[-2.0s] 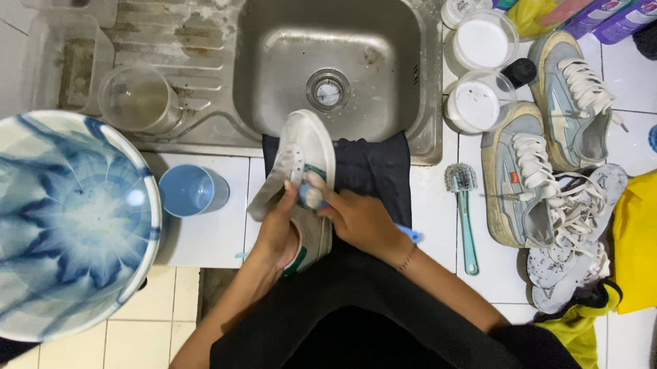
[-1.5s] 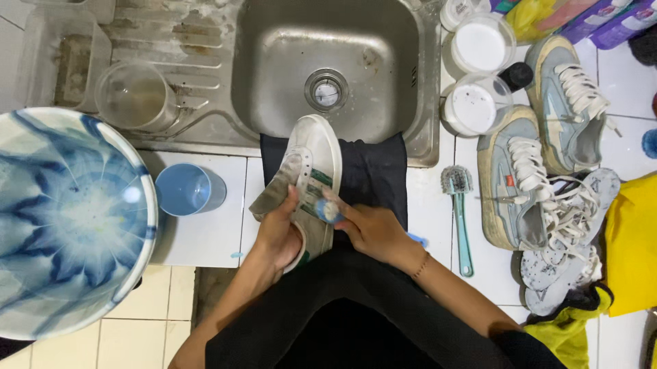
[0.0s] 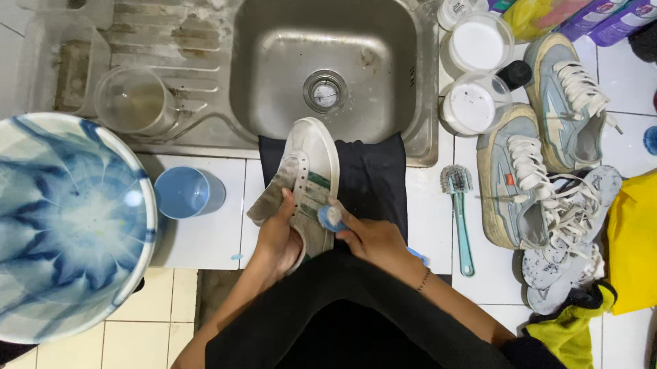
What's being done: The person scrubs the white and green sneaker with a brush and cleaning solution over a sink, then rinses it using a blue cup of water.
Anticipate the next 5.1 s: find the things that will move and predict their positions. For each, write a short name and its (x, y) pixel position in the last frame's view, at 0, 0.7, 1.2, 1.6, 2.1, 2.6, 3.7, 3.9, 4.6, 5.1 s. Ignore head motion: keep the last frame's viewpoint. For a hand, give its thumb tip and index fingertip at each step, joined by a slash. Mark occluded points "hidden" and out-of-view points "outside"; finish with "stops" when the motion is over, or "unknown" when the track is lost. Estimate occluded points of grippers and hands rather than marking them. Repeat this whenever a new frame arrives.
white sneaker with green stripes: (307, 189) (309, 188) (306, 184) (306, 184) (306, 183) (302, 186) (301, 186) (298, 180) (320, 138) (326, 137)
blue scrub brush: (370, 235) (356, 224) (367, 241) (368, 238) (354, 223) (382, 173) (344, 234) (332, 222) (516, 64) (545, 68)
left hand: (285, 183)/(307, 185) (287, 185)/(297, 188) (285, 183)/(304, 185) (284, 181)/(302, 191) (285, 191)/(303, 205) (282, 201)/(298, 197) (265, 177)/(306, 176) (267, 187)/(304, 188) (317, 135)/(324, 117) (323, 132)/(336, 122)
right hand: (337, 236)/(336, 211) (325, 222)/(320, 200) (341, 238)/(339, 215) (341, 238)/(336, 215) (326, 219)/(321, 202) (361, 165)/(362, 142) (320, 239)/(311, 225) (309, 225)/(300, 209) (485, 53)/(494, 60) (512, 44)/(521, 48)

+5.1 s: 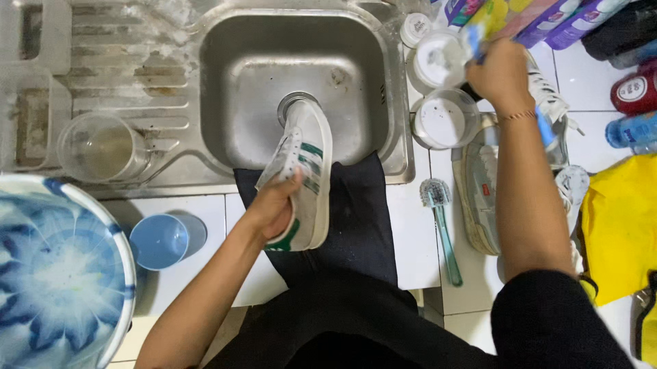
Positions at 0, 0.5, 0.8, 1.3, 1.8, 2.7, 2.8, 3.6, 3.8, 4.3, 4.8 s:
white sneaker with green stripes: (305, 172) (112, 281) (66, 334) (189, 297) (323, 233) (317, 252) (316, 247) (316, 252) (315, 255) (311, 252) (310, 257)
blue scrub brush: (508, 84) (373, 226) (315, 296) (378, 285) (408, 198) (338, 169) (326, 207) (320, 212) (324, 196) (332, 176) (340, 179)
left hand: (300, 170)/(314, 155) (54, 347)/(65, 263) outside/(10, 325) (167, 345)/(178, 273) (310, 213)/(322, 215) (282, 212)/(326, 222) (279, 216)/(317, 226) (277, 215)/(316, 222) (274, 215)/(315, 215) (276, 214)/(319, 217) (274, 216)/(323, 218)
right hand: (475, 63)/(484, 67) (349, 235)/(342, 229) (288, 307)/(285, 292) (341, 285)/(334, 265) (382, 199)/(369, 197) (298, 205)/(325, 202) (281, 261)/(308, 254) (284, 261)/(313, 249) (285, 235)/(315, 229) (284, 211)/(309, 208) (292, 223)/(321, 217)

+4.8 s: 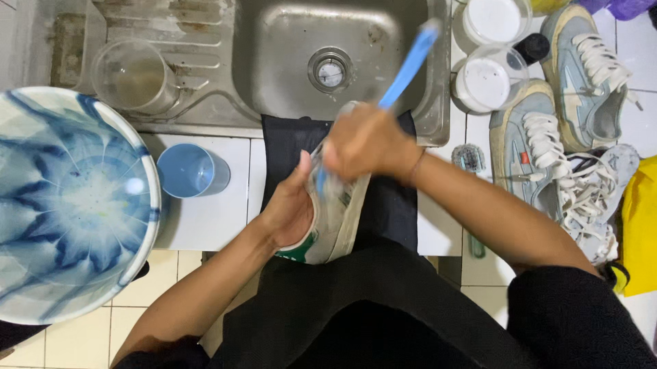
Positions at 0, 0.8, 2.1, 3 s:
white sneaker with green stripes: (336, 195) (317, 115) (337, 117) (327, 115)
blue scrub brush: (377, 111) (375, 193) (380, 206) (378, 169)
left hand: (303, 146)/(352, 158) (298, 92)/(333, 100) (328, 88)/(350, 104) (329, 86)/(340, 111)
right hand: (323, 154)/(352, 154) (352, 191)/(348, 161) (359, 193)/(358, 175) (350, 160)/(350, 154)

